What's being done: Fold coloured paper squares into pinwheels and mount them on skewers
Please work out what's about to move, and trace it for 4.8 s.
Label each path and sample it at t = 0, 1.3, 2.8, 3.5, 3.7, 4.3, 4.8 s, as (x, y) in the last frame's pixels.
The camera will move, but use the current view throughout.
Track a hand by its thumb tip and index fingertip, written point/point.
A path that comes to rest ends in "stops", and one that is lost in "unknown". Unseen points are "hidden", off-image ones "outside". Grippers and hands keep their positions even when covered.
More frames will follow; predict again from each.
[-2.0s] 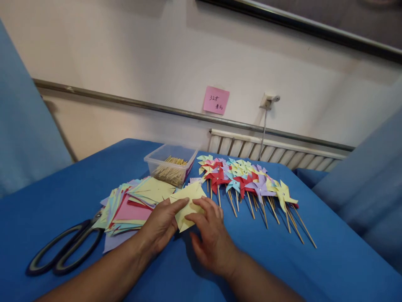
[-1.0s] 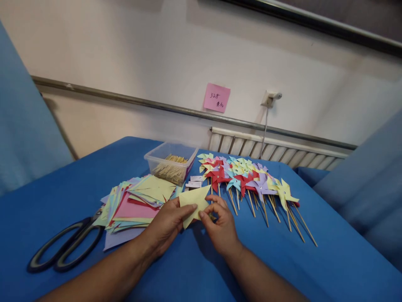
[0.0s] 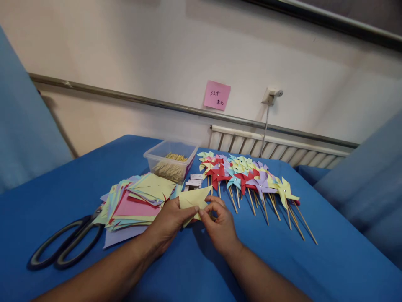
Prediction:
yellow paper pinwheel: (193, 202) (198, 215) (190, 205) (190, 202) (193, 203) (195, 205) (196, 204)
left hand: (203, 208)/(204, 195) (198, 214)/(198, 203) (191, 201)/(187, 201) (192, 200)/(191, 200) (195, 203)/(193, 202) (200, 207)/(195, 208) (201, 208)/(195, 208)
right hand: (202, 212)/(203, 217) (200, 215)/(204, 202) (201, 224)/(198, 201) (196, 228)/(183, 218) (195, 226)/(188, 225) (202, 217)/(202, 221) (202, 214)/(200, 218)

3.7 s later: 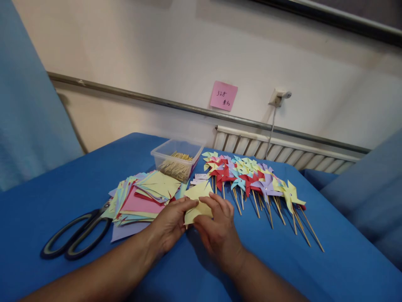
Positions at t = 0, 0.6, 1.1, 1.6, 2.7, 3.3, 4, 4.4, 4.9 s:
yellow paper pinwheel: (198, 201) (200, 203) (201, 203) (202, 205) (205, 219) (208, 210) (198, 202) (201, 204) (202, 207)
left hand: (201, 201)/(199, 200) (205, 206)/(200, 207) (206, 207)/(200, 206) (207, 209)/(199, 212) (205, 218)/(201, 211) (207, 205)/(205, 202) (198, 198)/(200, 193) (202, 202)/(204, 198) (208, 206)/(209, 207)
right hand: (200, 224)/(193, 223) (207, 216)/(206, 220) (206, 213)/(205, 217) (208, 214)/(206, 218) (205, 218)/(207, 206) (212, 206)/(215, 200) (211, 220)/(210, 198) (204, 222)/(200, 219) (211, 212)/(211, 216)

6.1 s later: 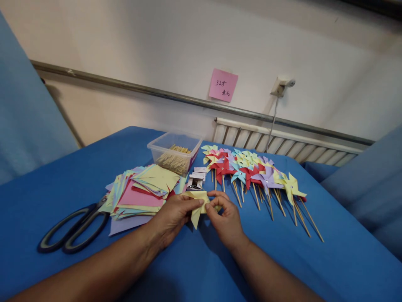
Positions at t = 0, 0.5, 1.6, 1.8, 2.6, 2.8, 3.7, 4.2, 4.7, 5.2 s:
yellow paper pinwheel: (199, 204) (198, 205) (210, 203) (207, 204) (197, 198) (199, 199) (202, 201) (198, 197) (199, 198) (201, 199)
left hand: (207, 201)/(206, 202) (207, 201)/(208, 201) (210, 202)/(213, 199) (210, 204)/(213, 201) (199, 195)/(203, 192) (203, 198)/(207, 194) (206, 203)/(208, 202) (201, 195)/(204, 193) (204, 199)/(206, 195) (206, 200)/(208, 196)
right hand: (208, 205)/(209, 212) (209, 202)/(210, 204) (214, 197)/(219, 194) (211, 198)/(216, 196) (202, 213)/(199, 211) (205, 207)/(207, 210) (204, 207)/(207, 213) (204, 208)/(206, 208) (207, 205)/(207, 208) (209, 206)/(210, 210)

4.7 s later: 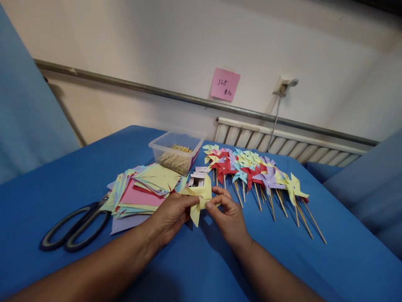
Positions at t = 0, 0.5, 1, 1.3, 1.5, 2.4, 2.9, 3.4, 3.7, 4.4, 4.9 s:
yellow paper pinwheel: (200, 197) (202, 199) (202, 199) (202, 200) (205, 207) (204, 202) (178, 173) (180, 175) stops
left hand: (205, 198)/(207, 194) (207, 200)/(209, 196) (207, 201)/(209, 197) (206, 201)/(209, 197) (208, 209)/(212, 206) (206, 204)/(204, 203) (180, 173)/(175, 172) (181, 177)/(178, 174) stops
right hand: (209, 204)/(209, 208) (210, 205)/(211, 210) (209, 206)/(210, 211) (211, 203)/(213, 203) (208, 204)/(212, 196) (225, 190)/(220, 193) (202, 193)/(198, 191) (195, 187)/(192, 183) (196, 186)/(191, 182) (195, 187)/(190, 182) (206, 188)/(203, 191)

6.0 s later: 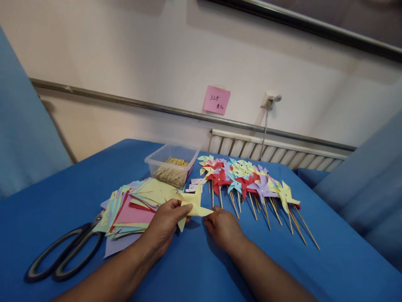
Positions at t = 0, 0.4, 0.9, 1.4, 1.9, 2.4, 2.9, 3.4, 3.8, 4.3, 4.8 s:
yellow paper pinwheel: (193, 206) (194, 206) (194, 208) (194, 209) (195, 209) (195, 209) (197, 209) (196, 207) (201, 212) stops
small metal pin: hidden hidden hidden hidden hidden hidden hidden (216, 206) (203, 215) stops
left hand: (196, 205)/(192, 205) (196, 206)/(193, 206) (195, 207)/(193, 207) (195, 208)/(194, 208) (195, 208)/(193, 208) (197, 208)/(194, 208) (198, 209)/(194, 209) (195, 208)/(194, 205) (201, 214)/(198, 216) (202, 214)/(199, 213) (202, 216)/(202, 216)
right hand: (208, 221)/(208, 226) (209, 220)/(209, 224) (212, 218)/(211, 219) (217, 215)/(213, 216) (218, 214)/(215, 215) (219, 216)/(215, 218) (221, 217)/(215, 218) (217, 209)/(214, 210) (206, 216)/(204, 217) stops

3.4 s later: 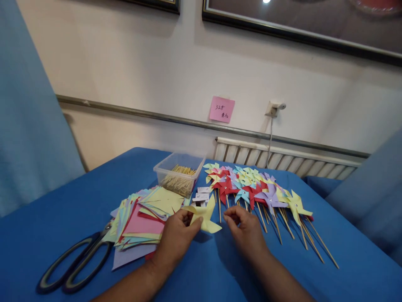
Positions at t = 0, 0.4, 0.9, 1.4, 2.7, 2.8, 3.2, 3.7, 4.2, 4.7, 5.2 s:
yellow paper pinwheel: (205, 216) (210, 221) (210, 222) (210, 223) (210, 220) (210, 220) (211, 221) (213, 221) (214, 223) (212, 224) (213, 220)
small metal pin: (225, 216) (213, 225) (215, 224) (213, 226) hidden hidden hidden hidden hidden hidden hidden
left hand: (204, 218)/(203, 214) (210, 224)/(207, 226) (211, 224)/(208, 223) (211, 226)/(211, 226) (210, 228)/(211, 230) (211, 228)/(210, 230) (211, 227)/(209, 229) (210, 227)/(211, 227) (209, 228)/(211, 227) (209, 229)/(210, 226) (211, 221)/(209, 222)
right hand: (226, 219)/(223, 220) (216, 226)/(213, 228) (219, 226)/(215, 227) (217, 227)/(214, 228) (215, 228)/(214, 230) (214, 228)/(213, 231) (214, 229)/(214, 232) (213, 227)/(219, 207) (210, 226)/(210, 222) (210, 226)/(210, 223) (211, 223)/(211, 217)

